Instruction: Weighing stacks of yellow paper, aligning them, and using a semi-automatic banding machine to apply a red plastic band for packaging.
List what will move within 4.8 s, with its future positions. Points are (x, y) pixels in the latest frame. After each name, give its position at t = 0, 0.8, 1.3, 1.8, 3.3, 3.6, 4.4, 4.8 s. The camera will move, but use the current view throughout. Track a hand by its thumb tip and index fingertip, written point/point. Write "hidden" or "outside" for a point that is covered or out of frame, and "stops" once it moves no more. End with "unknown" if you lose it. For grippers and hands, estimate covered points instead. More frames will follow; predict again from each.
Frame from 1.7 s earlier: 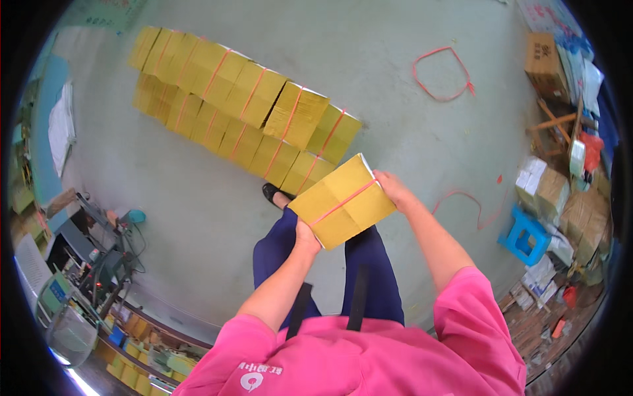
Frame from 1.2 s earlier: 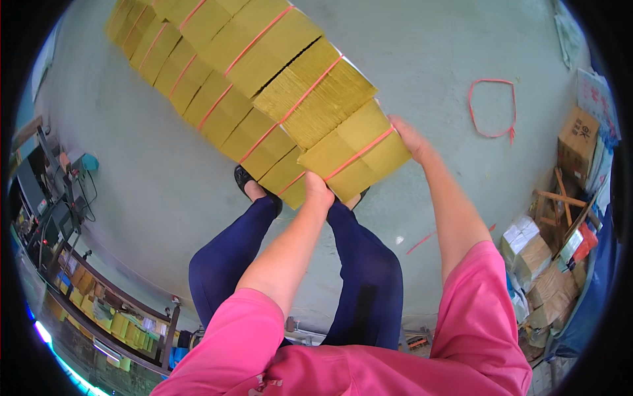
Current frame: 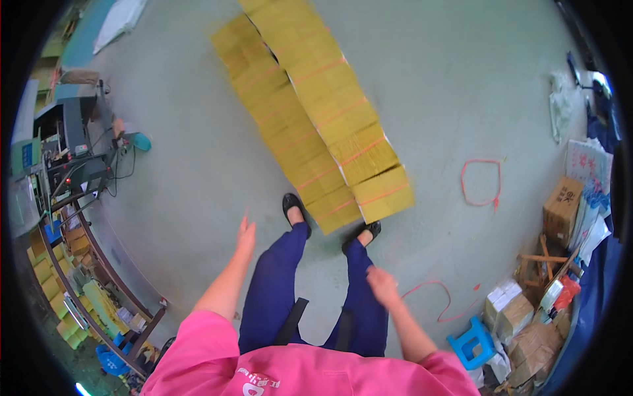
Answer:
white paper sheet: hidden hidden (70, 315) (70, 315) (71, 305) (71, 306) (48, 254) (47, 247)
left hand: (252, 224)/(243, 216) (277, 344)/(279, 344) (190, 329)/(195, 326) (152, 320)/(158, 318) (72, 307)/(74, 307) (72, 310)/(73, 310) (45, 275)/(43, 276) (37, 251)/(39, 254)
right hand: (369, 276)/(369, 273) (316, 244)/(320, 244) (170, 232)/(173, 229) (125, 220)/(127, 217) (59, 283)/(62, 285) (59, 293)/(62, 294) (48, 244)/(48, 243) (48, 239)/(47, 239)

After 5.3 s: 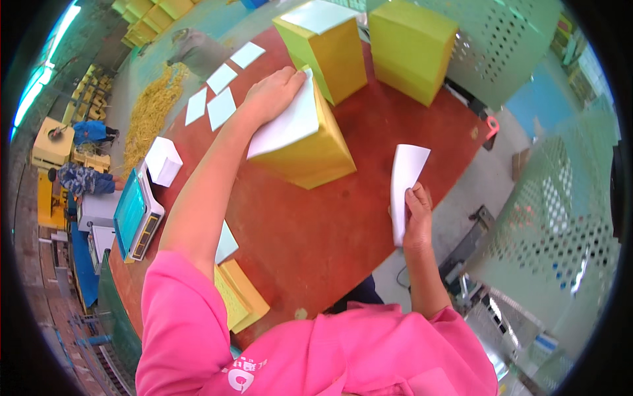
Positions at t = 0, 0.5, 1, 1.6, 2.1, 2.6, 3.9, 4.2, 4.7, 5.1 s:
tall yellow paper stack: (302, 134) (297, 325) (309, 302) (464, 347) (460, 341) (463, 344) (467, 349) (470, 351) (465, 345) (489, 339)
white paper sheet: (405, 188) (346, 307) (366, 338) (490, 375) (487, 363) hidden hidden hidden hidden hidden
left hand: (299, 74)/(295, 82) (308, 321)/(312, 293) (268, 285)/(281, 260) (477, 341)/(479, 326) (464, 330)/(465, 325) (466, 347)/(468, 341) (464, 344)/(464, 343) (472, 350)/(472, 348) (464, 339)/(464, 336) (474, 350)/(481, 341)
right hand: (408, 188)/(405, 187) (358, 305)/(351, 296) (387, 330)/(384, 327) (494, 374)/(493, 372) (484, 363)/(482, 360) (485, 364)/(488, 358) (497, 369)/(494, 362) (498, 370)/(495, 362) (494, 367)/(492, 360) (506, 368)/(511, 360)

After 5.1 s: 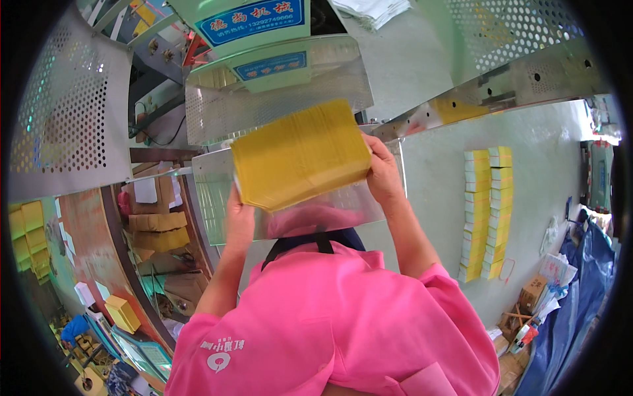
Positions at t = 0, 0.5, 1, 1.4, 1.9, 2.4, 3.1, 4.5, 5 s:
tall yellow paper stack: (301, 155) (327, 156) (335, 154) (351, 150) (332, 151) (331, 148) (318, 178) (317, 127) (323, 125)
left hand: (252, 192)/(252, 177) (276, 182)/(270, 165) (280, 177)/(270, 156) (293, 178)/(284, 156) (284, 176)/(274, 156) (274, 171)/(270, 151) (243, 175)/(262, 178) (270, 140)/(268, 123) (283, 136)/(280, 120)
right hand: (358, 153)/(350, 139) (384, 151)/(384, 147) (393, 170)/(393, 139) (291, 171)/(284, 124) (381, 184)/(390, 152) (390, 165)/(380, 154) (380, 165)/(372, 164) (380, 122)/(367, 106) (379, 122)/(366, 105)

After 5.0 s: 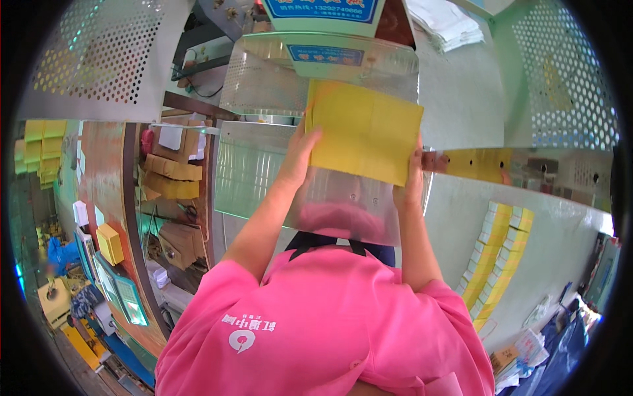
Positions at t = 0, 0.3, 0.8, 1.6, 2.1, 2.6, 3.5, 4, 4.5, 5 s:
tall yellow paper stack: (363, 132) (360, 128) (360, 127) (324, 179) (327, 183) (326, 183) (337, 177) (308, 178) (400, 277) (445, 313)
red plastic band: hidden (361, 116) (363, 116) (327, 169) (330, 176) (329, 177) (325, 214) (356, 261) (377, 292) (437, 316)
left hand: (319, 130)/(322, 111) (317, 122)/(320, 108) (317, 124)/(325, 115) (277, 180)/(279, 168) (275, 174)/(275, 168) (272, 175)/(272, 167) (267, 174)/(276, 161) (301, 172)/(311, 160) unknown
right hand: (420, 148)/(412, 126) (416, 141)/(406, 126) (408, 139)/(405, 127) (379, 192)/(378, 185) (385, 192)/(384, 186) (381, 190)/(382, 185) (395, 194)/(394, 176) (373, 162)/(363, 152) (419, 295)/(420, 283) (447, 319)/(444, 312)

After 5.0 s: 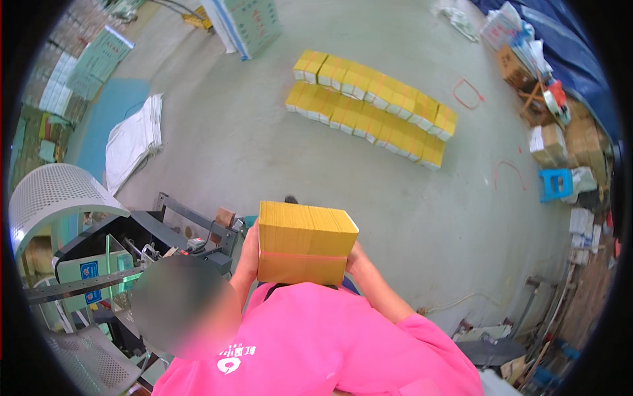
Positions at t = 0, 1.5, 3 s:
tall yellow paper stack: (305, 244) (300, 95) hidden
red plastic band: (303, 256) (303, 94) hidden
left hand: (253, 225)/(264, 219) (297, 100)/(297, 109) (384, 230)/(388, 227)
right hand: (332, 230)/(323, 232) (310, 85)/(312, 82) (281, 191)/(281, 193)

